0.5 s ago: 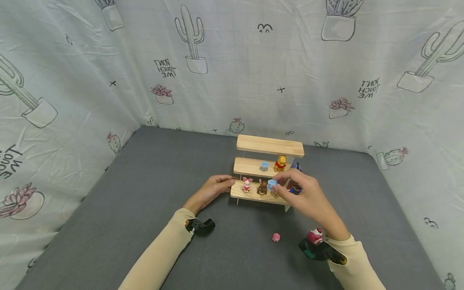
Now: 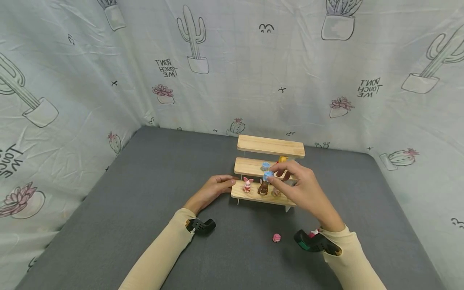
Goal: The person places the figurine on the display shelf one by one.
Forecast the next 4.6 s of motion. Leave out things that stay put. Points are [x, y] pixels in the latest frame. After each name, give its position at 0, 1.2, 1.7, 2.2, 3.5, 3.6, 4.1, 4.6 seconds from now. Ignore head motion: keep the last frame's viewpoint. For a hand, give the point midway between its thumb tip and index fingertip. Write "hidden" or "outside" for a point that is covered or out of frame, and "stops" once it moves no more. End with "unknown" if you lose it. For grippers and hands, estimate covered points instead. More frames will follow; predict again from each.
small light blue figurine: [268, 176] [260, 159] [256, 157] [254, 154] [248, 162] stops
right hand: [268, 178] [261, 160] [256, 157] [253, 156] [248, 163] stops

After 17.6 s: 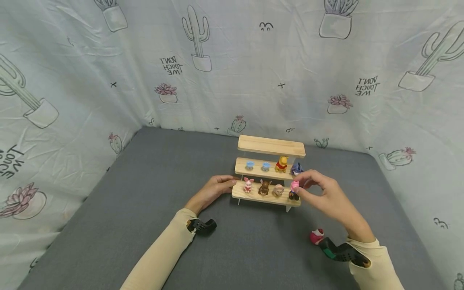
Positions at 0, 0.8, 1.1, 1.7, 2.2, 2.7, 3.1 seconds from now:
small pink figurine: [295, 186] [301, 152] [304, 144] [304, 131] [300, 127] [296, 130] [293, 136]
right hand: [293, 188] [300, 154] [303, 146] [302, 132] [298, 126] [294, 129] [291, 136]

